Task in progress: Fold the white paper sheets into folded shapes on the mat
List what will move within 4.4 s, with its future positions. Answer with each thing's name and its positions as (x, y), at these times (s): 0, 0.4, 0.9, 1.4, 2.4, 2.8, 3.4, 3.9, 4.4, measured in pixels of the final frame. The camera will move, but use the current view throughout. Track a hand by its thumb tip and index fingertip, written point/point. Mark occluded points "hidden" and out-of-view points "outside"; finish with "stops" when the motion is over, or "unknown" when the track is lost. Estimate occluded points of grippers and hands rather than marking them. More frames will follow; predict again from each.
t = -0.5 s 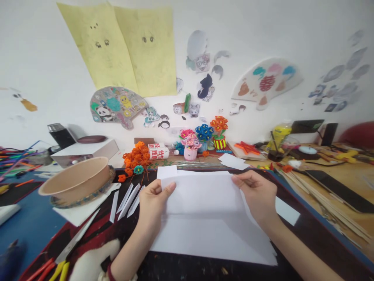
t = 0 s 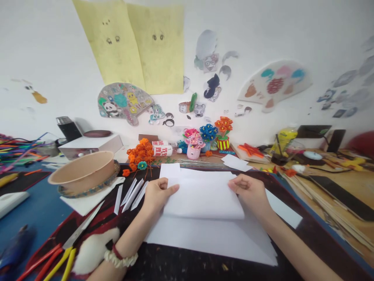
right hand: (229, 183)/(232, 187) (229, 187)/(230, 191) (228, 189)/(232, 192) (228, 189)/(219, 179) (210, 189)/(206, 190) (212, 191)/(206, 191) (213, 193)/(205, 194) (212, 192)/(195, 187) (208, 190)/(193, 185)

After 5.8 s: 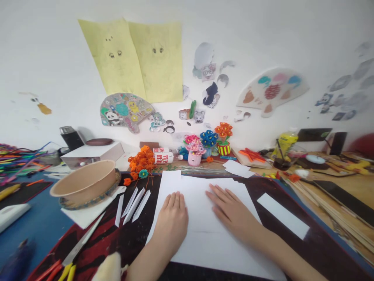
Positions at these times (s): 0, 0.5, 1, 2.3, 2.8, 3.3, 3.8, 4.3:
white paper sheet: (203, 205) (201, 205) (205, 197) stops
left hand: (184, 209)/(186, 197) (204, 229)/(209, 219) (205, 212)/(210, 208) (206, 217)/(200, 220) (202, 217)/(196, 220) (193, 217)/(185, 220) (177, 215)/(169, 219) (189, 203)/(185, 213)
right hand: (213, 209)/(204, 194) (213, 212)/(202, 203) (214, 208)/(207, 194) unknown

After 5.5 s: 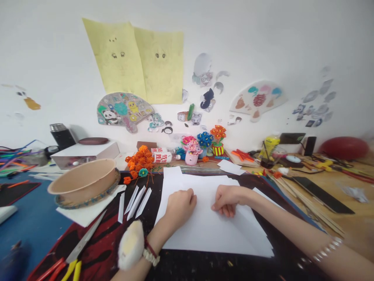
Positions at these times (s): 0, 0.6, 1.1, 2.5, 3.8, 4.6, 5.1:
left hand: (192, 196)/(190, 202) (192, 197)/(190, 202) (192, 196)/(190, 201) (206, 211)/(203, 212) (187, 210)/(182, 212) (180, 212)/(173, 213) (179, 211)/(173, 213)
right hand: (211, 213)/(221, 214) (223, 213)/(233, 215) (236, 212)/(250, 217) (213, 213)/(219, 216) unknown

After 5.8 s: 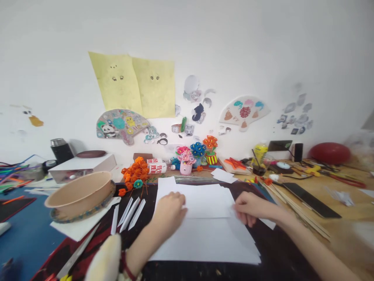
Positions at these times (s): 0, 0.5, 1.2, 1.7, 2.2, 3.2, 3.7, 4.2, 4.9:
white paper sheet: (202, 201) (204, 201) (204, 204) (201, 202) (201, 203) (193, 207) (189, 208) (190, 208) (191, 203)
left hand: (184, 210)/(184, 209) (199, 218)/(198, 213) (202, 215)/(201, 205) (200, 216)/(198, 201) (195, 209)/(194, 204) (183, 231)/(188, 211) (172, 222)/(178, 211) (184, 239)/(183, 213) (182, 218)/(180, 229)
right hand: (230, 210)/(240, 220) (219, 188)/(214, 187) (211, 203)/(207, 193) (208, 207)/(204, 198) (209, 200)/(208, 202) (208, 209)/(202, 200) (207, 215)/(200, 205) (207, 214)/(200, 205) (206, 218)/(201, 206)

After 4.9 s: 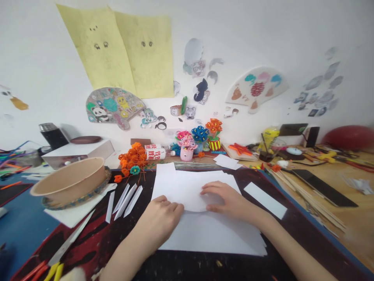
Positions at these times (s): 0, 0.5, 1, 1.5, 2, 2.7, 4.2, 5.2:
white paper sheet: (190, 193) (204, 228) (199, 213) (199, 199) (199, 202) (203, 202) (205, 201) (207, 202)
left hand: (179, 209)/(177, 220) (177, 171)/(177, 177) (195, 174)/(195, 178) (201, 170)/(202, 174) (200, 170)/(202, 176) (203, 165)/(201, 175) (208, 164)/(207, 170) (204, 159)/(202, 167)
right hand: (206, 208)/(201, 196) (220, 185)/(240, 190) (205, 177)/(211, 181) (204, 169)/(205, 177) (203, 171)/(206, 179) (206, 169)/(208, 177) (210, 169)/(212, 179) (208, 162)/(206, 171)

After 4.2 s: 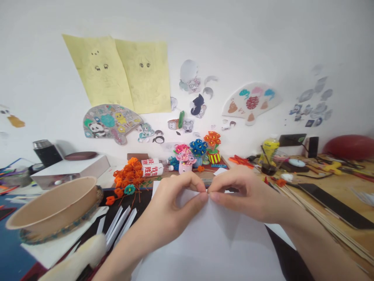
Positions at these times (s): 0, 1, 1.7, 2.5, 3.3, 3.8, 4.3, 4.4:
white paper sheet: (206, 242) (207, 244) (199, 248) (200, 247) (199, 246) (204, 245) (202, 241) (202, 242)
left hand: (208, 192)/(207, 200) (202, 186)/(201, 195) (175, 203)/(169, 212) (173, 205)/(168, 215) (171, 210)/(166, 222) (172, 204)/(168, 215) stops
right hand: (210, 198)/(213, 210) (207, 190)/(206, 199) (206, 216)/(198, 201) (206, 219)/(197, 207) (205, 219)/(197, 207) (205, 211)/(195, 202) (205, 216)/(197, 202) (204, 216)/(197, 203)

